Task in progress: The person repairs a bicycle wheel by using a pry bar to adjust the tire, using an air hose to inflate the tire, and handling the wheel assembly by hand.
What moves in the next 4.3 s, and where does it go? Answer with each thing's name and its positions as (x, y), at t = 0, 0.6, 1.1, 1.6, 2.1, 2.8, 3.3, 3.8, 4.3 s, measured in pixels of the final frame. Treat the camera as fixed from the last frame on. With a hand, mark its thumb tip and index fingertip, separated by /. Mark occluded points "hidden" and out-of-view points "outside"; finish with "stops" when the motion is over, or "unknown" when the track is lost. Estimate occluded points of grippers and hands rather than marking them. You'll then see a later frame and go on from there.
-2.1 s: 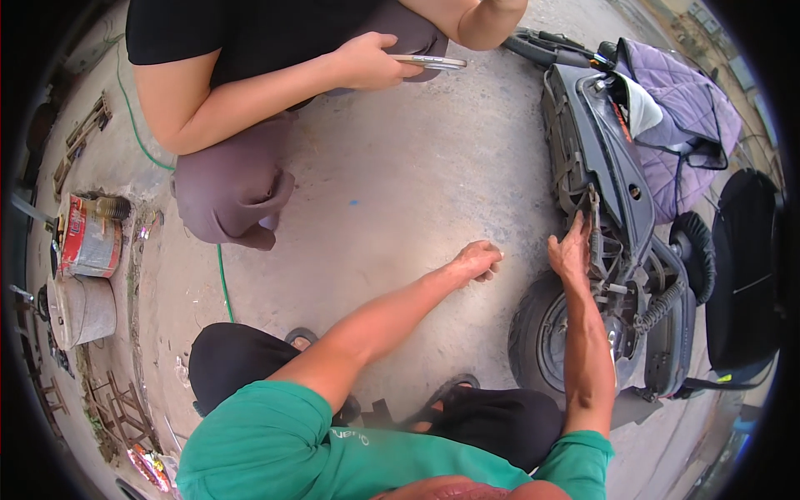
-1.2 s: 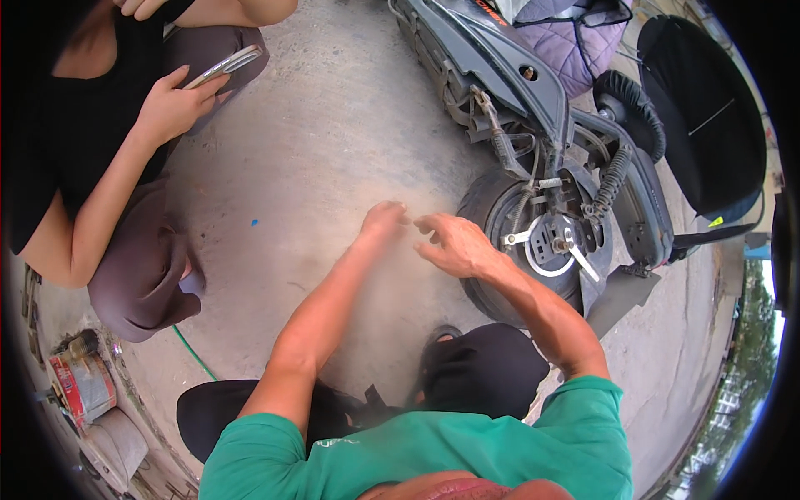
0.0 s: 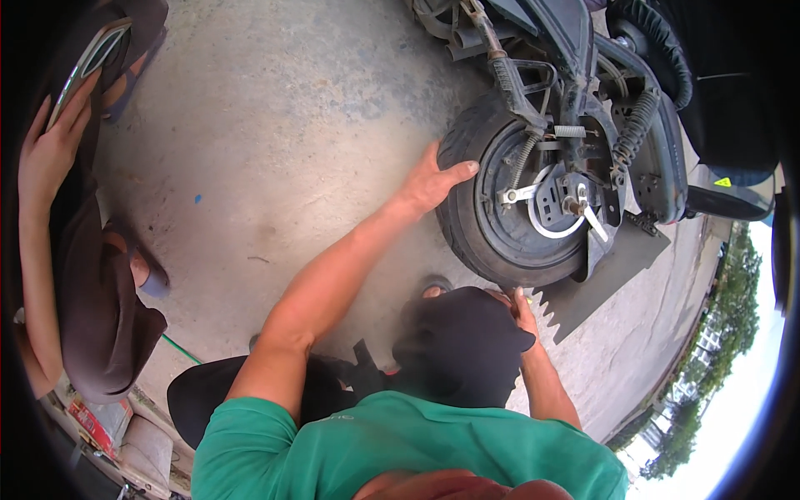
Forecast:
left hand: (475, 166)/(456, 141) (456, 143)/(457, 141) (438, 126)/(474, 140) (439, 127)/(470, 139) (443, 133)/(441, 131) (437, 149)/(447, 162) (405, 126)/(408, 133) (406, 140)/(411, 145) (409, 159)/(412, 168)
right hand: (513, 288)/(494, 287) (542, 269)/(516, 256) (539, 270)/(513, 265) (540, 270)/(515, 265) (538, 269)/(511, 260) (538, 272)/(511, 259) (475, 285)/(469, 280) (464, 291)/(461, 285) (490, 290)/(486, 278)

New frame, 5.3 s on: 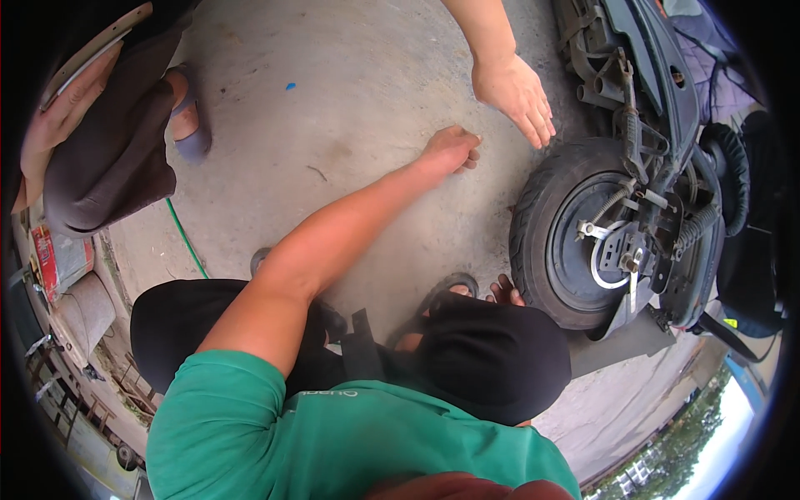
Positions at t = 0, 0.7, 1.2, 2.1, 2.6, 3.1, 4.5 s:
left hand: (478, 138)/(473, 145) (487, 164)/(483, 168) (484, 199)/(496, 192) (495, 203)/(502, 202) (494, 211)/(492, 212) (502, 213)/(500, 213) (492, 233)/(494, 195)
right hand: (513, 290)/(512, 278) (508, 291)/(503, 280) (508, 290)/(502, 281) (506, 286)/(499, 275) (502, 274)/(494, 261) (501, 265)/(494, 251) (492, 263)/(485, 251)

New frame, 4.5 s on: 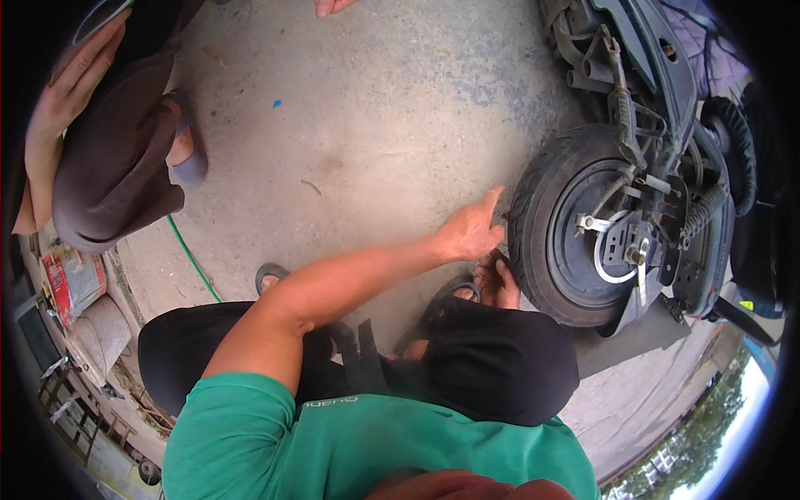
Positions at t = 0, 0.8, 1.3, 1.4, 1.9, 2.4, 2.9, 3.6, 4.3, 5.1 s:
left hand: (493, 233)/(494, 193) (510, 183)/(500, 171) (493, 190)/(488, 194) (490, 186)/(483, 190) (518, 174)/(504, 159) (531, 190)/(519, 178) (503, 114)/(498, 120) (560, 179)/(535, 148) (558, 179)/(543, 162) (474, 105)/(474, 120)
right hand: (498, 263)/(490, 251) (507, 259)/(497, 247) (495, 262)/(489, 254) (495, 264)/(489, 256) (493, 266)/(488, 259) (500, 268)/(494, 262) (492, 281)/(491, 277) (503, 277)/(494, 277) (496, 267)/(489, 268) (493, 258)/(487, 259)

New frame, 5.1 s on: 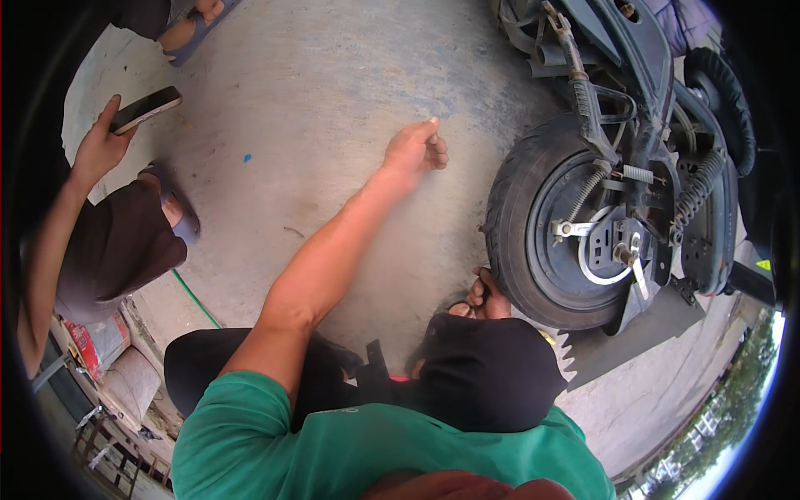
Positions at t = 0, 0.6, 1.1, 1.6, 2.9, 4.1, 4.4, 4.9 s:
left hand: (434, 121)/(437, 136) (428, 97)/(434, 109) (383, 129)/(381, 144) outside outside (474, 410)/(472, 400) (483, 405)/(483, 395) (476, 383)/(472, 376)
right hand: (483, 271)/(478, 272) (476, 294)/(477, 287) (477, 270)/(466, 278) (474, 337)/(462, 328) outside (469, 487)/(459, 484) (480, 479)/(468, 475) (488, 474)/(478, 471)

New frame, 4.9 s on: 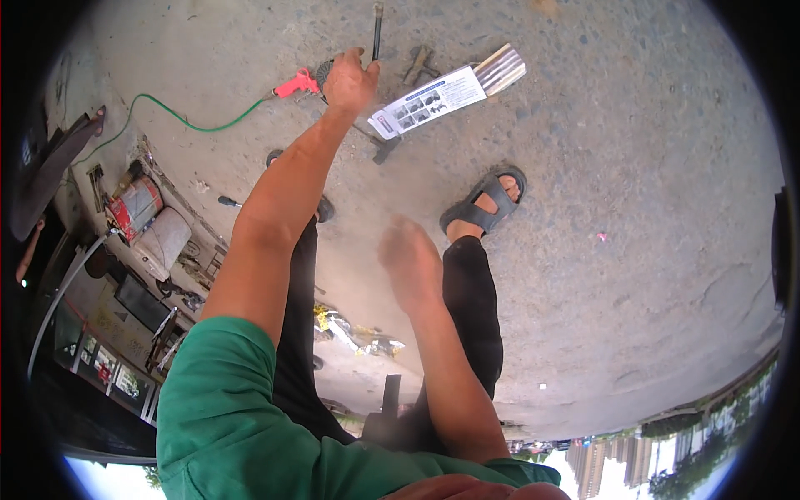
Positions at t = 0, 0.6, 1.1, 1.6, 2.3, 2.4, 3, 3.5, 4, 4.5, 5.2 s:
white pack of tire repair strips: (448, 92) (459, 92) (468, 97) (481, 101) (466, 112) (461, 118) (384, 171) (369, 185) (365, 175) (370, 173) (376, 167)
left hand: (383, 69)/(372, 60) (438, 116)/(424, 94) (446, 126)/(434, 104) (484, 89)/(483, 61) (478, 94)/(477, 85) (465, 102)/(466, 92) (360, 192)/(375, 181) (341, 206)/(361, 196) (347, 198)/(359, 184) (348, 187)/(359, 177) (361, 182)/(374, 161)
right hand: (411, 226)/(396, 220) (415, 222)/(399, 214) (417, 221)/(400, 214) (423, 221)/(402, 211) (434, 215)/(416, 207) (440, 214)/(423, 205) (412, 208)/(417, 195) (401, 199)/(411, 188) (400, 194)/(401, 191) (406, 188)/(407, 184) (408, 185)/(409, 181)

